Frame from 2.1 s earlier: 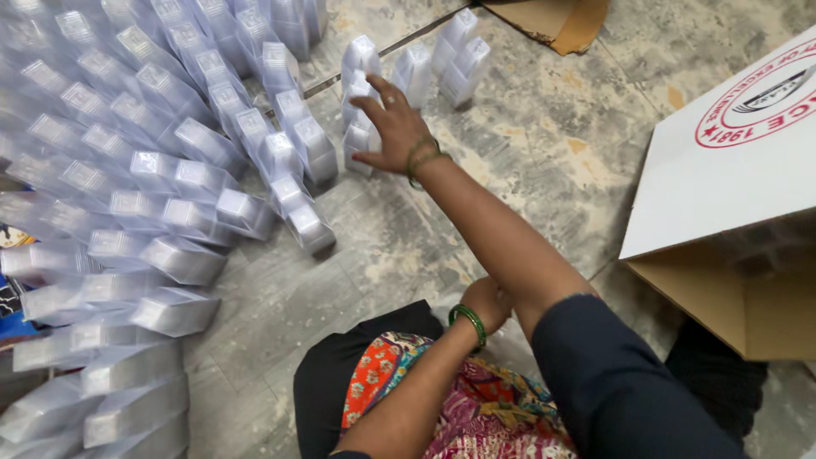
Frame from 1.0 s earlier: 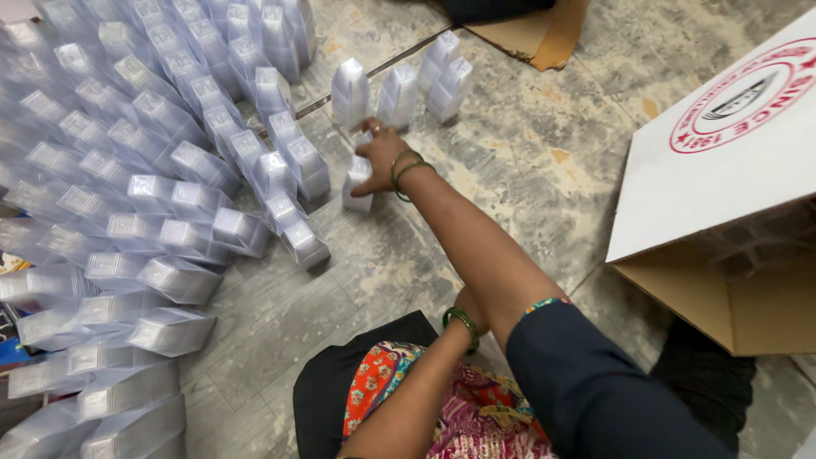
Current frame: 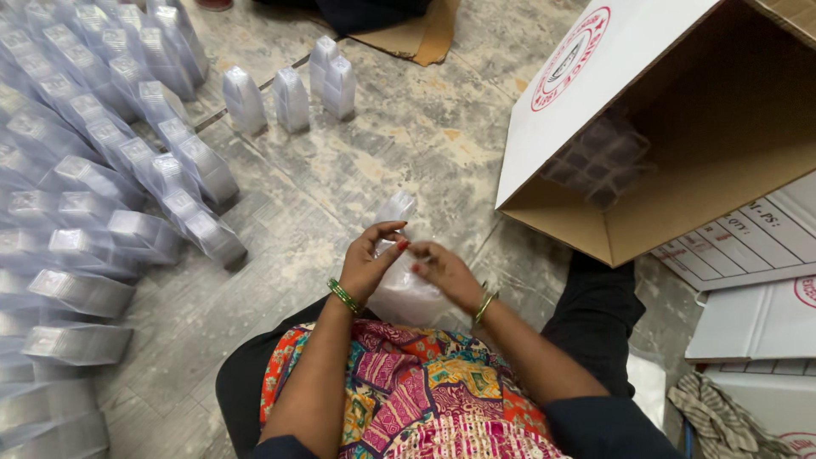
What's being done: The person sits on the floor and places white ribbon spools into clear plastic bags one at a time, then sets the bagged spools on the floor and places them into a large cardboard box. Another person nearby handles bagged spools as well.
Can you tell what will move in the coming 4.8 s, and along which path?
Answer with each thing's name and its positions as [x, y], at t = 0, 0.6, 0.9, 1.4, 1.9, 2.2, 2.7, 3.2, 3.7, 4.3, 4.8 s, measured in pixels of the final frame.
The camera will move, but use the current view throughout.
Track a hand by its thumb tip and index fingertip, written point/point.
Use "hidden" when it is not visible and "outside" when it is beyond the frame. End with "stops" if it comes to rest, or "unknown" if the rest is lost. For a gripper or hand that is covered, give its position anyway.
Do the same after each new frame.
stack of translucent white plastic pieces: [379, 238] [387, 232] [387, 232] [387, 232] [387, 232] [387, 232] [387, 232] [399, 239] [401, 244] [391, 249] [394, 258]
stack of translucent white plastic pieces: [399, 209] [399, 209] [399, 209] [399, 209] [399, 209] [399, 209] [399, 209] [416, 209] [451, 254] [415, 231] [409, 233]
bunch of clear plastic bags: [408, 292] [403, 283] [404, 278] [401, 277] [390, 316] [377, 299] [379, 301] [361, 308] [371, 308] [369, 304] [365, 310]
clear plastic bag: hidden hidden hidden [407, 258] [401, 291] [404, 263] [392, 258] [393, 258] [389, 253] [384, 256] [386, 265]
left hand: [403, 246]/[402, 226] [398, 245]/[400, 245] [392, 242]/[393, 253] [390, 241]/[391, 250] [378, 255]/[383, 269] [379, 255]/[375, 257] [364, 251]/[356, 254] [368, 255]/[364, 249] [389, 272]/[363, 238] [387, 274]/[372, 239] [363, 278]/[345, 259]
right hand: [417, 264]/[412, 252] [423, 244]/[426, 251] [422, 251]/[424, 254] [425, 243]/[425, 245] [418, 297]/[412, 299] [434, 239]/[428, 237] [413, 248]/[411, 231] [400, 222]/[416, 201] [439, 275]/[449, 245] [408, 259]/[407, 225] [416, 274]/[421, 237]

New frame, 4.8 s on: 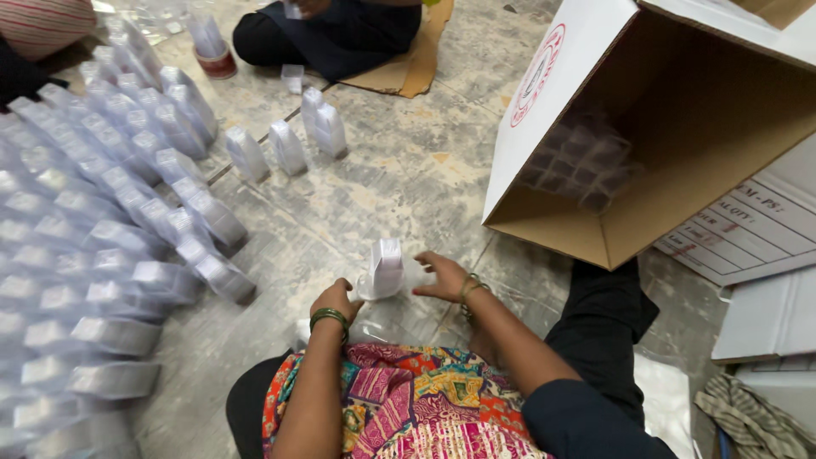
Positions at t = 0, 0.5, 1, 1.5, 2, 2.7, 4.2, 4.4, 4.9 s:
bunch of clear plastic bags: [370, 333] [408, 352] [421, 358] [417, 350] [411, 353] [418, 351] [421, 365] [415, 355] [409, 350]
left hand: [365, 302]/[348, 285] [387, 301]/[381, 283] [397, 324]/[400, 320] [384, 315]/[387, 318] [390, 311]/[391, 321] [391, 310]/[392, 329] [413, 335]/[411, 329] [402, 324]/[402, 320] [395, 321]/[397, 315]
right hand: [413, 294]/[416, 259] [396, 319]/[399, 319] [415, 317]/[421, 324] [410, 313]/[416, 320] [405, 339]/[394, 322] [416, 320]/[415, 323] [420, 315]/[416, 314] [421, 318]/[411, 300] [426, 317]/[417, 284]

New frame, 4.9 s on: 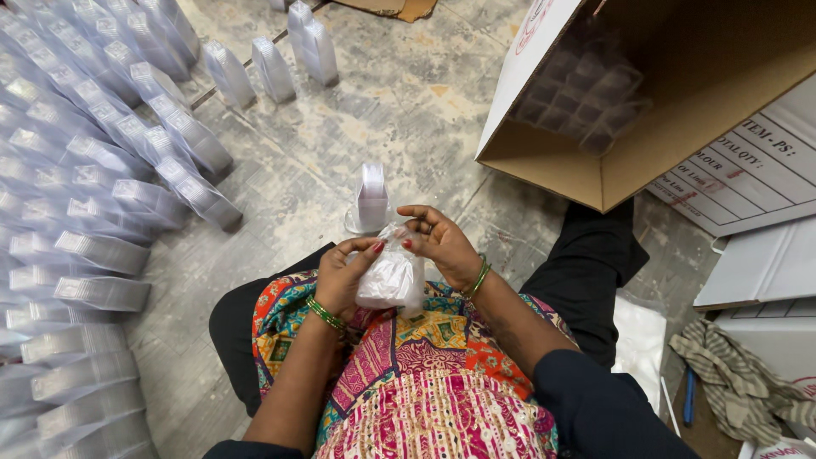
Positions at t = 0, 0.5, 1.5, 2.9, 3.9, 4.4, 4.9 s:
stack of translucent white plastic pieces: [371, 213] [371, 213] [371, 213] [371, 213] [371, 213] [384, 225] [417, 226]
stack of translucent white plastic pieces: [372, 182] [372, 182] [372, 182] [372, 182] [376, 185] [388, 211] [423, 201]
bunch of clear plastic bags: [390, 277] [392, 274] [390, 290] [380, 309] [377, 281] [380, 279] [397, 284]
clear plastic bag: hidden [415, 272] [399, 258] [400, 271] [380, 215] [388, 220] [418, 215]
left hand: [377, 249]/[380, 244] [366, 240]/[372, 240] [371, 224]/[381, 220] [369, 254]/[371, 261] [357, 217]/[349, 221] [369, 213]/[367, 201] [394, 233]/[393, 219]
right hand: [407, 244]/[401, 213] [412, 231]/[415, 233] [386, 252]/[391, 240] [429, 265]/[419, 259] [375, 190]/[393, 154] [369, 237]/[376, 209] [399, 235]/[410, 221]

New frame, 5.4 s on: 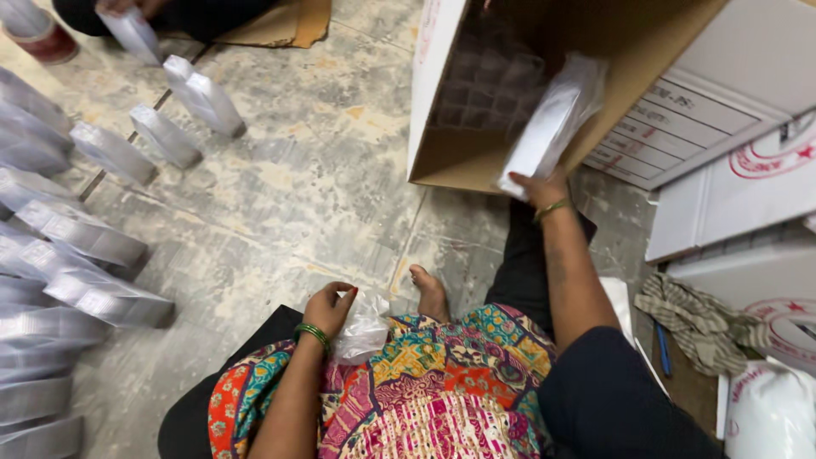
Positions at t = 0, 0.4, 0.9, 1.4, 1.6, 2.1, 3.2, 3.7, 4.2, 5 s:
stack of translucent white plastic pieces: [533, 156] [540, 108] hidden hidden hidden hidden hidden hidden hidden hidden
stack of translucent white plastic pieces: [565, 99] [546, 82] hidden hidden hidden hidden hidden hidden hidden hidden
bunch of clear plastic bags: [361, 329] [359, 333] [364, 335] [354, 342] [342, 334] [370, 329] [369, 331] [354, 333] [340, 328] [348, 307]
clear plastic bag: [553, 121] [545, 93] hidden hidden hidden hidden hidden hidden hidden hidden
stack of translucent white plastic pieces: [127, 307] [127, 307] [127, 307] [127, 307] [127, 307] [127, 307] [251, 267] [291, 247] [325, 245] [318, 249]
stack of translucent white plastic pieces: [79, 289] [79, 289] [79, 289] [79, 289] [79, 289] [79, 289] [241, 253] [274, 239] stops
left hand: [355, 290]/[348, 287] [353, 293]/[347, 295] [355, 296]/[351, 301] [345, 277]/[336, 280] [332, 274]/[324, 276] [353, 287]/[344, 284] [366, 289]/[356, 284] [346, 291]/[338, 294] [320, 257]/[330, 262] [332, 260]/[337, 260]
right hand: [510, 172]/[530, 157] [537, 84]/[562, 80] [561, 51]/[573, 50] [466, 173]/[467, 172] [395, 195]/[396, 188] [124, 352]/[59, 299] [276, 272]/[245, 257] [294, 265]/[272, 211] [332, 255]/[336, 214] [350, 265]/[352, 274]

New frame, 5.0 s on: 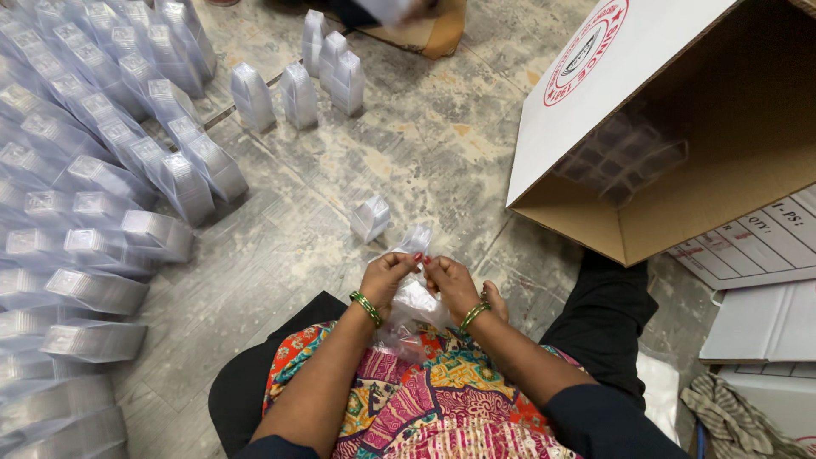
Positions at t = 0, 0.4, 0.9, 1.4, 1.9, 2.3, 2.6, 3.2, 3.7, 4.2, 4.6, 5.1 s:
clear plastic bag: hidden [501, 270] [501, 270] [497, 281] [493, 293] [489, 304] [456, 279] [420, 277] [418, 268] [420, 278] [427, 297] [429, 267]
left hand: [412, 256]/[414, 258] [406, 256]/[411, 256] [405, 256]/[409, 256] [406, 266]/[404, 268] [409, 273]/[403, 278] [417, 284]/[414, 266] [426, 304]/[427, 260] [406, 257]/[411, 260] [402, 253]/[404, 256] [406, 257]/[404, 270] [405, 253]/[413, 270] [400, 238]/[396, 243]
right hand: [425, 267]/[423, 275] [421, 271]/[420, 272] [419, 271]/[418, 273] [528, 227]/[585, 231] [526, 219]/[532, 220] [479, 280]/[479, 277] [425, 313]/[422, 301] [435, 264]/[433, 259] [433, 259]/[435, 263] [439, 262]/[436, 271] [454, 276]/[441, 281] [435, 230]/[433, 224]

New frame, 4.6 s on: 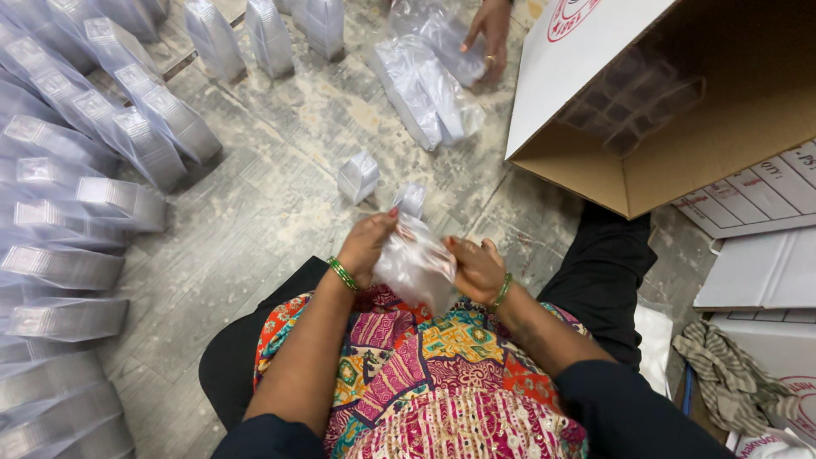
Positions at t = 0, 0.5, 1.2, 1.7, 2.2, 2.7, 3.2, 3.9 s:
bunch of clear plastic bags: [407, 274] [402, 259] [403, 275] [400, 272] [395, 283] [380, 279] [376, 265] [355, 233]
stack of translucent white plastic pieces: [409, 203] [409, 203] [402, 229] [407, 235] [408, 234] [395, 233] [376, 216] [386, 191]
stack of translucent white plastic pieces: [358, 176] [358, 176] [358, 176] [358, 176] [357, 176] [370, 171] [397, 194] [390, 170]
clear plastic bag: [422, 259] [423, 226] [410, 234] [406, 238] [407, 236] [395, 237] [374, 223] [386, 197]
left hand: [397, 214]/[406, 231] [392, 197]/[388, 203] [378, 221]/[370, 223] [371, 230]/[368, 226] [411, 255]/[399, 220] [396, 259]/[385, 219] [388, 240]/[365, 206] [321, 162]/[323, 154]
right hand: [449, 236]/[436, 241] [429, 188]/[426, 181] [410, 224]/[411, 215] [380, 195]/[391, 143] [350, 197]/[349, 153] [366, 197]/[367, 148] [393, 225]/[395, 177] [416, 223]/[426, 200]

